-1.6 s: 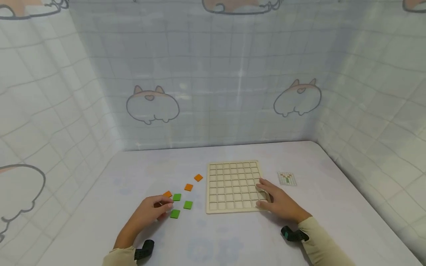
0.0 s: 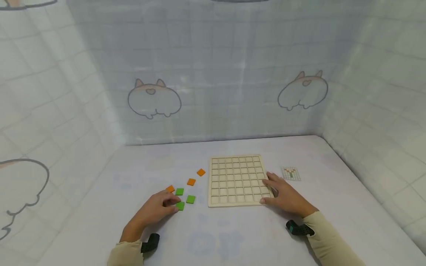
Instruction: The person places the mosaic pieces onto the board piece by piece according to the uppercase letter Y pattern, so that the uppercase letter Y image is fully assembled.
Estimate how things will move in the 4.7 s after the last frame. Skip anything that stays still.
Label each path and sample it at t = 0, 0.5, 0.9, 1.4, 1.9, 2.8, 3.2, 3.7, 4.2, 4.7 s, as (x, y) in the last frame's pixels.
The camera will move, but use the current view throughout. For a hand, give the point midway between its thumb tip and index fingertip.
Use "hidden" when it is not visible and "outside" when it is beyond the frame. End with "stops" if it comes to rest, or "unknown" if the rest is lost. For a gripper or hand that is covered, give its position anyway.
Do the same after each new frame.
green square mosaic tile: (180, 206) (180, 202) (180, 198) (184, 191) (185, 184) (203, 178) (209, 178) (218, 178) (226, 182) (230, 184)
left hand: (172, 206) (172, 204) (170, 199) (175, 191) (176, 184) (196, 179) (203, 179) (213, 180) (220, 183) (225, 186)

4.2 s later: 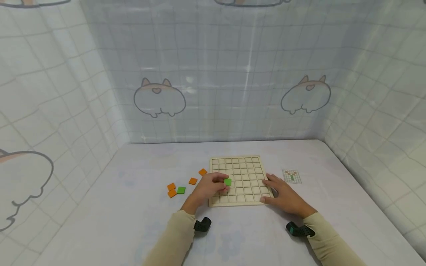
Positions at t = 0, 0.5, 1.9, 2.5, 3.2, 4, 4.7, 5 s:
green square mosaic tile: (228, 182) (232, 184) (240, 188) (239, 189) stops
left hand: (222, 183) (226, 185) (232, 187) (233, 188) stops

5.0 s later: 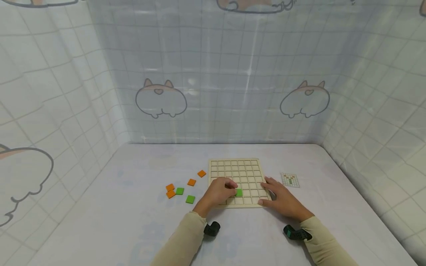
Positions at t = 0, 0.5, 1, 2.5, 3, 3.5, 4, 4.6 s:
left hand: (232, 192) (225, 188) (201, 185) (186, 200) (186, 201) (187, 200) (189, 197) (189, 194)

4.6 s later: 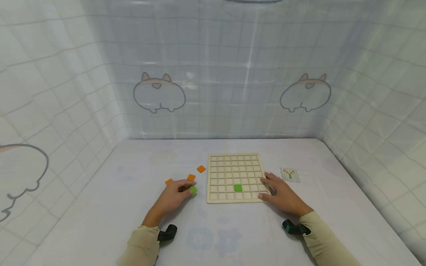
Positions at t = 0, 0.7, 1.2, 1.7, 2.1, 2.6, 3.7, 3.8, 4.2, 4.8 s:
green square mosaic tile: (193, 190) (197, 189) (198, 189) (203, 184) (216, 180) (222, 179) (233, 179) stops
left hand: (188, 190) (191, 190) (192, 191) (197, 186) (210, 182) (217, 181) (228, 180) stops

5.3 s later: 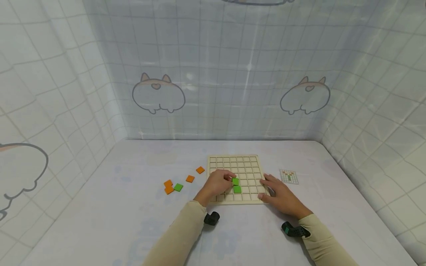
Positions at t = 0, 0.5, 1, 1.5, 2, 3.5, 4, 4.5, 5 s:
left hand: (229, 182) (229, 182) (228, 183) (229, 183) (227, 179) (174, 175) (167, 177) (169, 181) (170, 188)

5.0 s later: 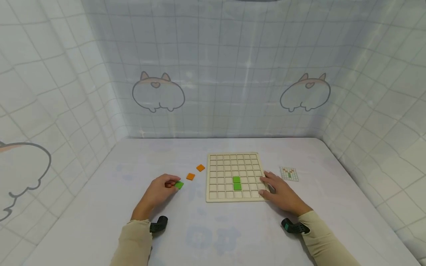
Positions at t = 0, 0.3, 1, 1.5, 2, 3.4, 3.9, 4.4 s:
green square mosaic tile: (179, 185) (179, 185) (180, 184) (180, 185) (179, 184) (184, 176) (194, 176) (206, 175)
left hand: (171, 186) (173, 186) (172, 185) (173, 185) (174, 185) (178, 178) (189, 178) (204, 177)

